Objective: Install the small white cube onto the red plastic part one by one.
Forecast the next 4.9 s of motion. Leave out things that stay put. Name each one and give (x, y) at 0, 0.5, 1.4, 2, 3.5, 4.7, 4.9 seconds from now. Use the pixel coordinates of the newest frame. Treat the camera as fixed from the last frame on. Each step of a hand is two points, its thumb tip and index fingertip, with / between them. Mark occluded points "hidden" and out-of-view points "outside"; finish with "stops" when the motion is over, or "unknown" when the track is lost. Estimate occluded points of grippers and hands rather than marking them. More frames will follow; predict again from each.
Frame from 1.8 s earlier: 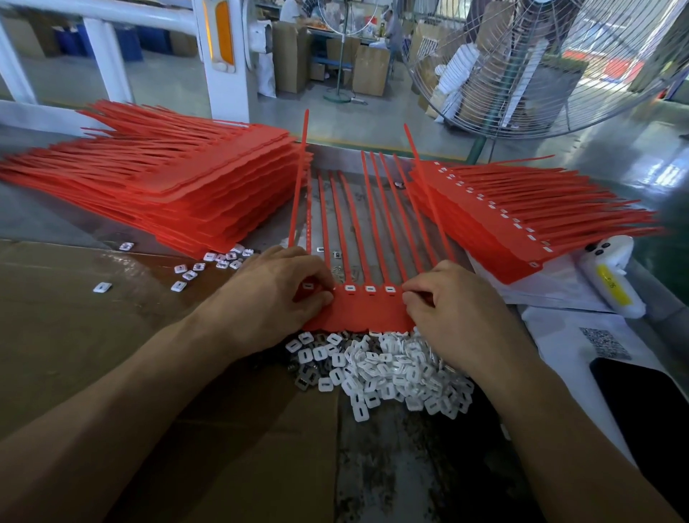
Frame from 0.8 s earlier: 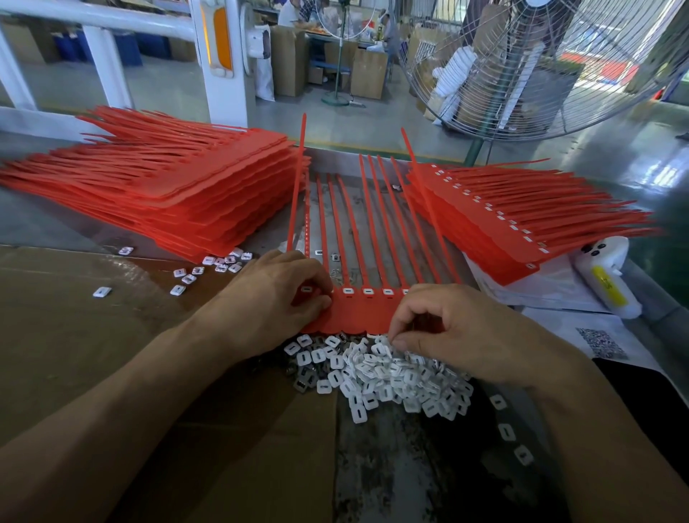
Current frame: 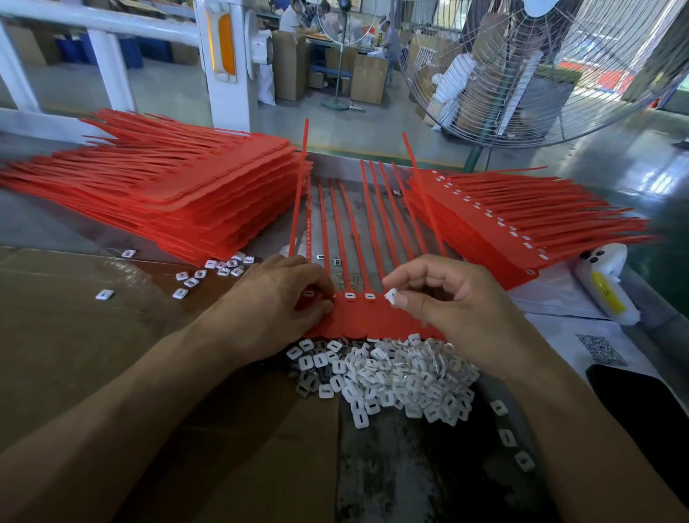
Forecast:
small white cube: (391, 295) (398, 286) (430, 294) (427, 296) (429, 296) hidden hidden
right hand: (393, 298)/(385, 286) (396, 295)/(390, 277) (437, 281)/(423, 282) (428, 283)/(415, 284) (447, 288)/(427, 285) (424, 285)/(417, 291) (389, 309)/(383, 310)

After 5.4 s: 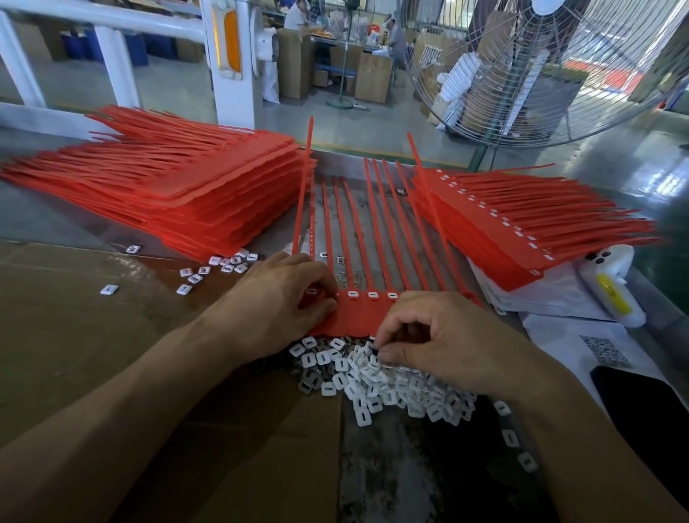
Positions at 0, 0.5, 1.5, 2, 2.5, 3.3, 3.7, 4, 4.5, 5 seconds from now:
small white cube: hidden (388, 317) (461, 283) (473, 274) (457, 287) (450, 295) stops
right hand: (375, 356)/(379, 349) (384, 310)/(380, 309) (460, 279)/(456, 272) (475, 269)/(468, 260) (457, 283)/(452, 274) (452, 290)/(447, 277) (462, 291)/(450, 284) (462, 296)/(448, 287) (459, 307)/(462, 327) (465, 299)/(443, 289)

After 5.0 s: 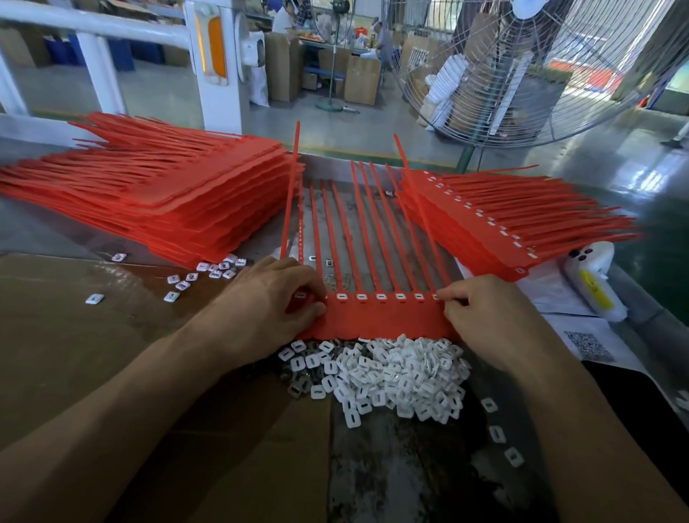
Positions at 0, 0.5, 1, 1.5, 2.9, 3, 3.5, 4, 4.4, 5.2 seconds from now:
small white cube: hidden hidden hidden hidden (371, 340) (371, 325) (395, 296) (434, 280) (461, 291) (452, 295)
right hand: (451, 299)/(430, 290) (444, 299)/(436, 305) (380, 347)/(382, 343) (372, 358)/(383, 354) (373, 342)/(381, 339) (377, 330)/(379, 326) (398, 295)/(399, 293) (439, 276)/(430, 267) (466, 286)/(456, 280) (460, 288)/(449, 282)

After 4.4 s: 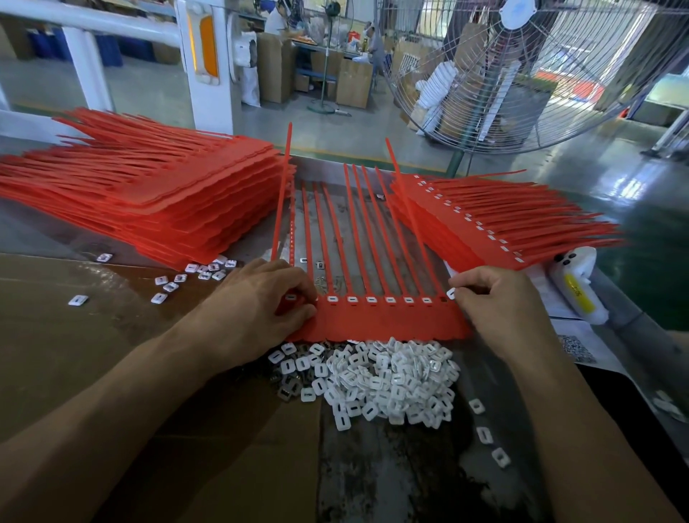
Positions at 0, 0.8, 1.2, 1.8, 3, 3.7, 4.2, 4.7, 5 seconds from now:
right hand: (458, 288)/(448, 282) (451, 290)/(440, 284) (450, 290)/(440, 284) (449, 293)/(439, 288) (447, 284)/(448, 304) (441, 288)/(442, 309) (441, 286)/(440, 307) (436, 277)/(434, 289) (444, 269)/(435, 282)

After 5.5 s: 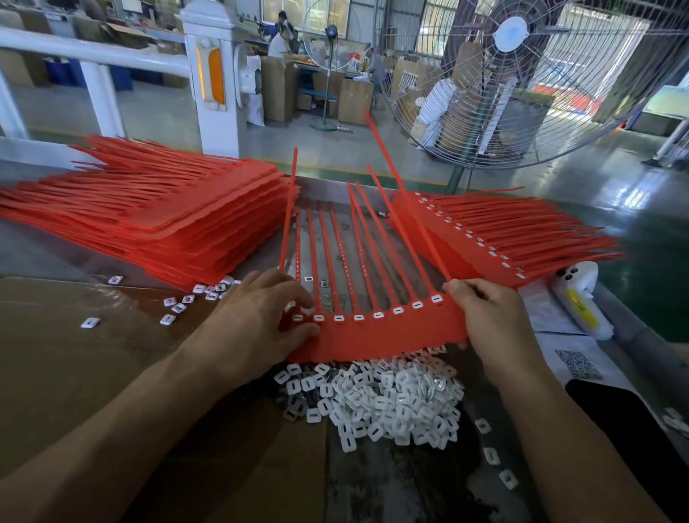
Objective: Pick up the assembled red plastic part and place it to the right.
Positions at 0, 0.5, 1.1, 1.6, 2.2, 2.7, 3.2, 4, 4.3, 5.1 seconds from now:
red plastic seal strip: (369, 327) (368, 326) (382, 312) (401, 296) (417, 274) (424, 258) (473, 244) (466, 232) stops
small white cube: (417, 305) (416, 304) (434, 293) (456, 286) (471, 275) (477, 268) hidden hidden hidden hidden
small white cube: hidden (454, 290) (480, 279) (505, 279) (521, 278) hidden hidden hidden hidden hidden
left hand: (320, 327)/(319, 299) (317, 323)/(294, 273) (303, 289)/(315, 252) (311, 290)/(322, 252) (334, 293)/(332, 242) (336, 288)/(333, 235) (360, 318)/(358, 262) (324, 276)/(329, 252) (243, 227)/(254, 227) (273, 242)/(297, 250)
right hand: (452, 278)/(441, 289) (431, 296)/(430, 295) (450, 284)/(450, 277) (464, 280)/(463, 264) (483, 270)/(481, 260) (487, 268)/(485, 257) (514, 256)/(512, 256) (482, 255)/(470, 286) (447, 264)/(439, 289) (434, 271)/(427, 294)

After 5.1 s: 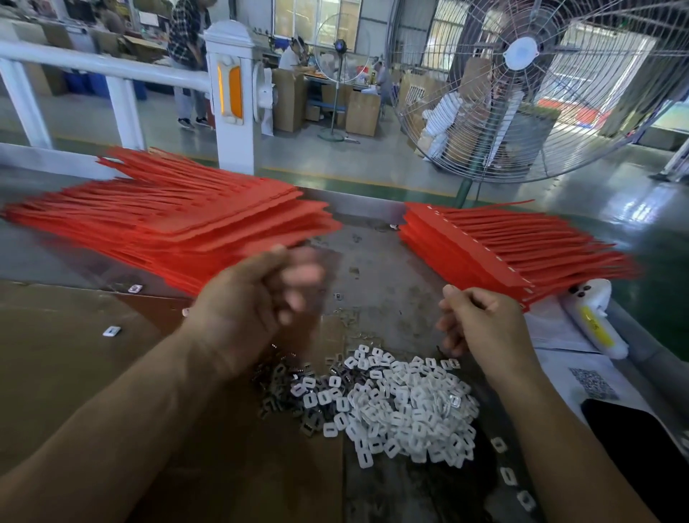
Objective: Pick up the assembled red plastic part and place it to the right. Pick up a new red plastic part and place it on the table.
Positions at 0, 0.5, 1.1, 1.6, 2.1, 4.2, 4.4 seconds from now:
red plastic seal strip: hidden (345, 281) (352, 285) (460, 255) (469, 282) (413, 240) (367, 294)
stack of red plastic seal strips: (194, 221) (208, 233) (213, 231) (192, 221) stops
left hand: (292, 256)/(316, 264) (364, 309)/(397, 341) (308, 264)/(342, 278) (251, 229)/(284, 236) (254, 247)/(288, 258) (278, 234)/(310, 250) (297, 235)/(328, 244)
right hand: (448, 286)/(440, 309) (387, 299)/(378, 272) (380, 287)/(371, 268) (502, 243)/(506, 225) (526, 240)/(490, 246) (446, 282)/(442, 274) (397, 300)/(402, 295)

